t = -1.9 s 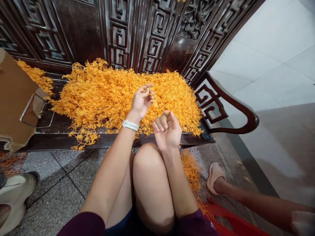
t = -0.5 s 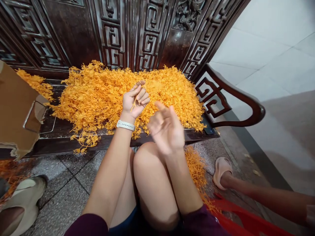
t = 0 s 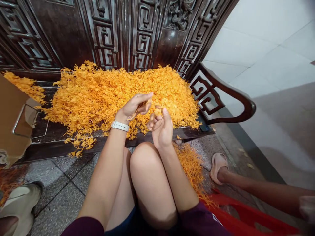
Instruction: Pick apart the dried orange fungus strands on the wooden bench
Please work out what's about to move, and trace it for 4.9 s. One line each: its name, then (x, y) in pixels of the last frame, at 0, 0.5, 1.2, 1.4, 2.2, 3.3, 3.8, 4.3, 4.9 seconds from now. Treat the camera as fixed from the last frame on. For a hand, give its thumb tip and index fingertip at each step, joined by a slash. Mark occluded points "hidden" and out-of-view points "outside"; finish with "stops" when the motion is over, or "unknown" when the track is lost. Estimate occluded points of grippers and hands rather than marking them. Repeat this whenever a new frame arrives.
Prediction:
branched orange fungus strand: (149, 107) (154, 104) (140, 92) (148, 99) (164, 101) (143, 102) (142, 93) (152, 98) (174, 100)
left hand: (153, 90)/(146, 108) (160, 94)/(148, 99) (148, 89)/(136, 93) (149, 92)/(137, 94) (173, 104)/(163, 102) (143, 85)/(140, 92) (147, 87)/(144, 87) (153, 91)/(146, 91) (167, 106)/(167, 107)
right hand: (163, 107)/(158, 110) (155, 110)/(150, 120) (168, 112)/(144, 116) (161, 111)/(154, 113) (179, 96)/(174, 101) (179, 108)/(180, 126) (196, 85)/(183, 87) (164, 92)/(158, 96) (187, 86)/(178, 93)

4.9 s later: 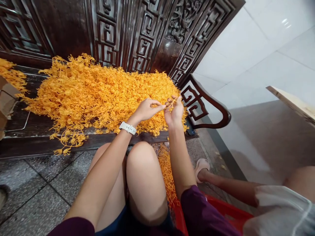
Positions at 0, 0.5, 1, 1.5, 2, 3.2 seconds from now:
branched orange fungus strand: (170, 104) (171, 110) (165, 106) (165, 107) (173, 112) (159, 108)
left hand: (163, 108)/(163, 110) (165, 115)/(160, 118) (170, 106)/(164, 108) (165, 105)/(165, 111) (175, 121)/(162, 122) (156, 113)/(145, 113)
right hand: (182, 92)/(174, 98) (184, 100)/(176, 105) (177, 99)/(167, 102) (174, 95)/(171, 107) (184, 97)/(176, 110) unknown

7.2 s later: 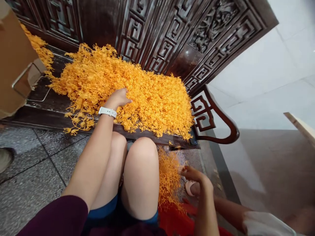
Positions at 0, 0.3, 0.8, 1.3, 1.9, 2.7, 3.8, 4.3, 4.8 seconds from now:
branched orange fungus strand with tufts: hidden (137, 98) (152, 109) (148, 105) (144, 101) (152, 105) (249, 135) (228, 106) (192, 91)
left hand: (131, 102)/(128, 93) (141, 99)/(138, 102) (148, 111)/(148, 104) unknown
right hand: (177, 172)/(184, 172) (168, 143)/(169, 137) (168, 106)/(164, 113) (191, 113)/(183, 119) (202, 118)/(189, 122) (191, 129)/(193, 132) (280, 121)/(252, 118) (252, 123)/(228, 114) (196, 108)/(191, 114)

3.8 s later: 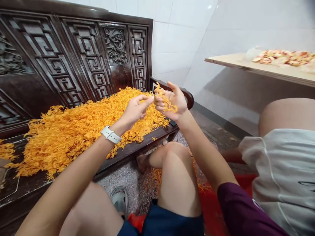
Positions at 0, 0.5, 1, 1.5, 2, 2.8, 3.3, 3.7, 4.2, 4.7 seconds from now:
branched orange fungus strand with tufts: (163, 99) (134, 93) (113, 98) (90, 96) (112, 105) (78, 97) (99, 107) (89, 95) (89, 88) (103, 100)
left hand: (155, 96)/(150, 101) (130, 81)/(127, 92) (106, 93)/(105, 95) (86, 93)/(84, 95) (111, 103)/(108, 104) (84, 94)/(83, 98) (104, 102)/(103, 104) (95, 93)/(91, 98) (99, 90)/(96, 96) (106, 98)/(104, 102)
right hand: (168, 79)/(156, 88) (149, 94)/(139, 97) (122, 107)/(124, 112) (112, 122)/(112, 128) (109, 103)/(109, 107) (100, 102)/(95, 111) (94, 120)/(107, 129) (96, 176)/(100, 175) (123, 103)/(118, 114) (110, 113)/(113, 119)

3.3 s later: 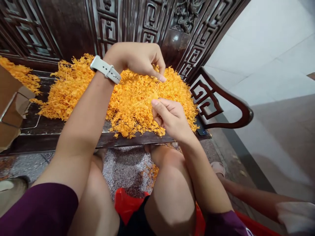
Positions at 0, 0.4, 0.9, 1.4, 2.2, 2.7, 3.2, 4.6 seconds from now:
branched orange fungus strand with tufts: (157, 83) (140, 60) (154, 49) (163, 75) (147, 56) (162, 88) (154, 104) (154, 24)
left hand: (163, 79)/(156, 81) (150, 60)/(141, 64) (167, 57)/(154, 65) (171, 75)/(161, 78) (160, 53)/(148, 62) (169, 90)/(163, 89) (150, 100)/(149, 101) (161, 23)/(147, 41)
right hand: (151, 101)/(157, 119) (143, 188)/(148, 188) (181, 90)/(172, 104) (165, 98)/(163, 107) (167, 93)/(158, 99) (168, 89)/(166, 98) (147, 129)/(154, 136) (134, 193)/(139, 197)

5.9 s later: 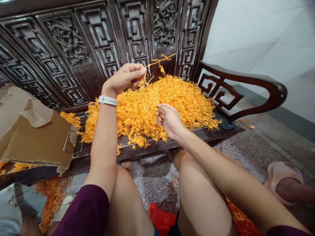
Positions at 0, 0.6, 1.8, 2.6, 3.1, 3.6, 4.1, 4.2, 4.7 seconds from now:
branched orange fungus strand with tufts: (151, 68) (148, 67) (140, 62) (131, 61) (159, 95) (141, 65) (125, 65) (130, 62) (173, 85)
left hand: (148, 70)/(141, 78) (143, 70)/(137, 76) (134, 60)/(132, 66) (132, 54)/(130, 65) (165, 92)/(155, 87) (143, 66)/(135, 73) (126, 58)/(122, 68) (126, 58)/(123, 67) (156, 73)/(143, 76)
right hand: (157, 104)/(159, 107) (155, 105)/(158, 108) (137, 135)/(141, 138) (152, 111)/(153, 111) (157, 103)/(160, 106) (144, 183)/(148, 186) (155, 113)/(151, 118) (154, 115)/(152, 120) (156, 104)/(157, 105)

